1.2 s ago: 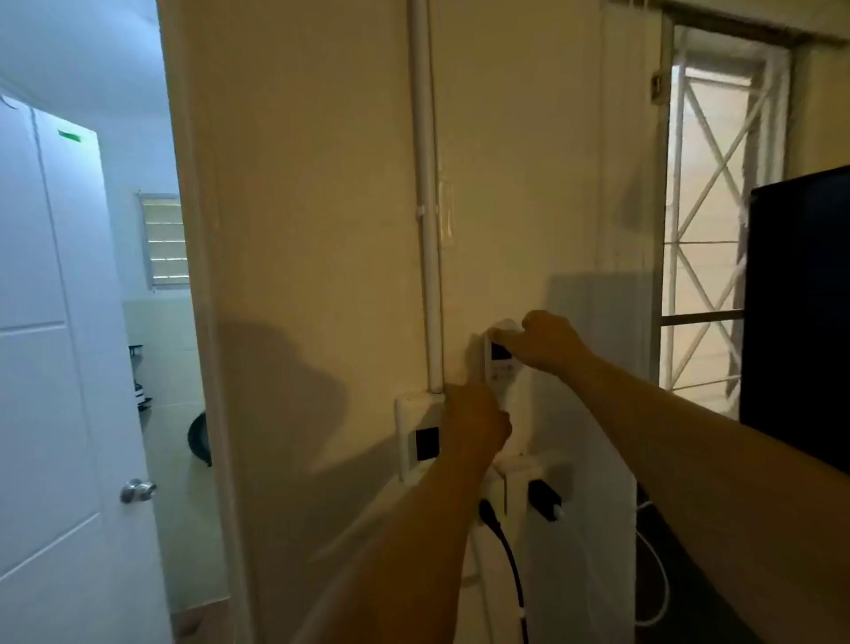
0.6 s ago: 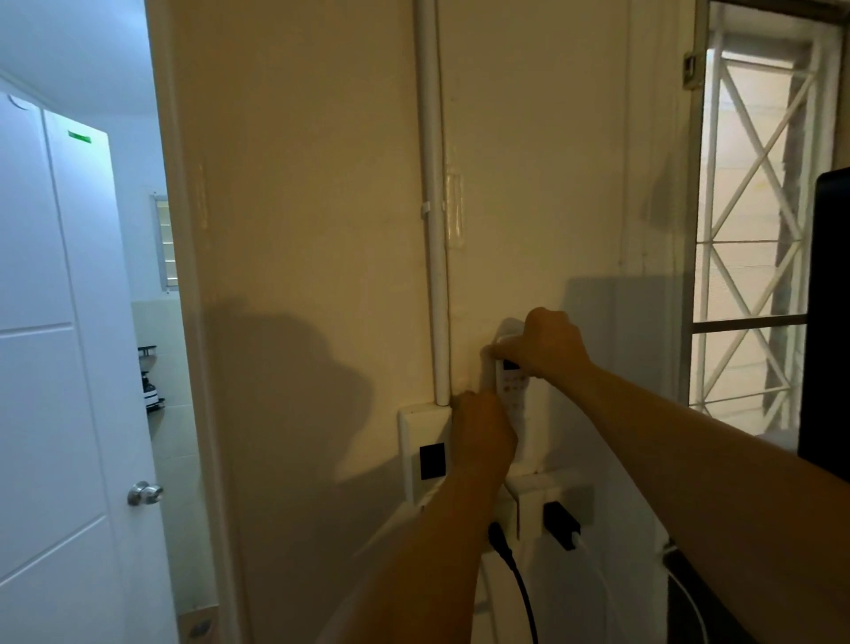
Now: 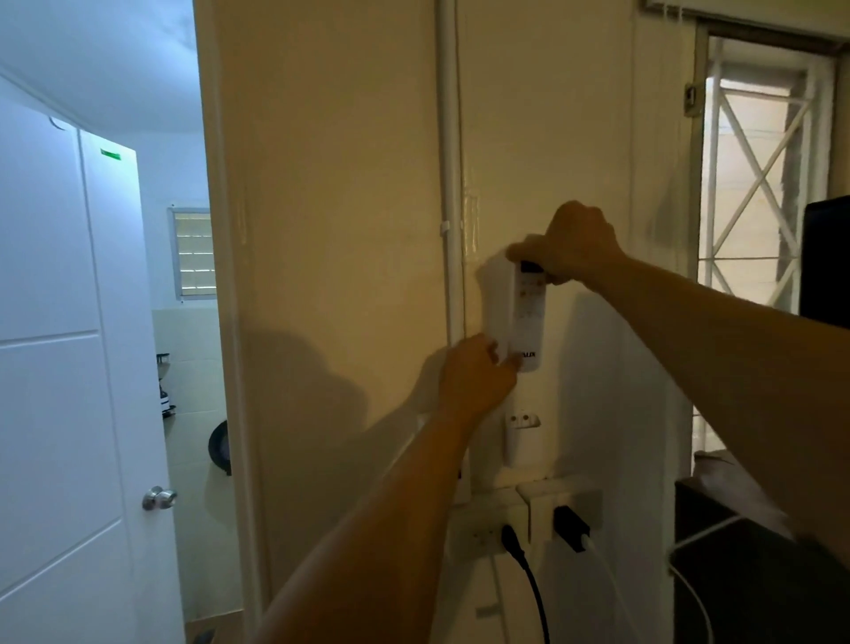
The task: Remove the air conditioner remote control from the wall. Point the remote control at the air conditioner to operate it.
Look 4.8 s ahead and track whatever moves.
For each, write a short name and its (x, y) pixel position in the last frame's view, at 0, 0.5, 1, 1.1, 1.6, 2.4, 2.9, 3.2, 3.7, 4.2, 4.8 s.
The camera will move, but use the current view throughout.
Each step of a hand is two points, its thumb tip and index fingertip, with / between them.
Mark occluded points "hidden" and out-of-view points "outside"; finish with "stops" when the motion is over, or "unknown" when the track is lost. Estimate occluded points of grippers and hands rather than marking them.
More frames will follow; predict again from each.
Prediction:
white AUX air conditioner remote: (529, 312) (565, 319) (668, 303) (740, 322) hidden hidden hidden hidden hidden hidden hidden
left hand: (521, 351)/(506, 358) (570, 332)/(561, 322) (708, 397)/(642, 354) (803, 460)/(695, 395) unknown
right hand: (504, 250)/(546, 258) (534, 234)/(582, 241) (708, 327)/(688, 323) (804, 405)/(740, 360) unknown

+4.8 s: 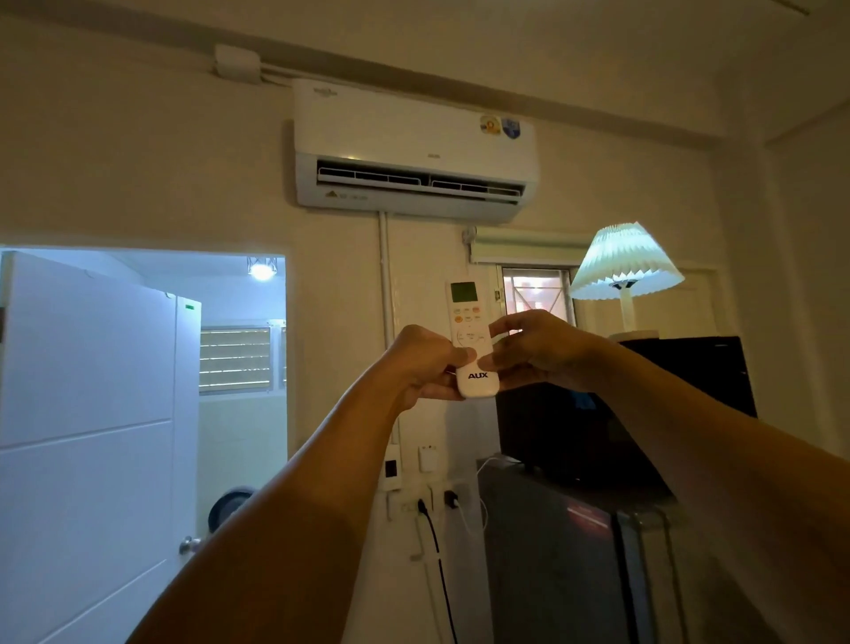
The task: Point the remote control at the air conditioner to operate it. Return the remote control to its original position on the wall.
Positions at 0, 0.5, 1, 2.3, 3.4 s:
white AUX air conditioner remote: (471, 337) (433, 377) (428, 391) (424, 424) (425, 438)
left hand: (474, 357)/(460, 339) (431, 398)/(430, 386) (425, 407)/(423, 401) (421, 436)/(419, 437) (421, 453)/(418, 457)
right hand: (481, 366)/(478, 339) (442, 403)/(439, 378) (423, 364)/(433, 363) (421, 405)/(431, 408) (419, 418)/(433, 423)

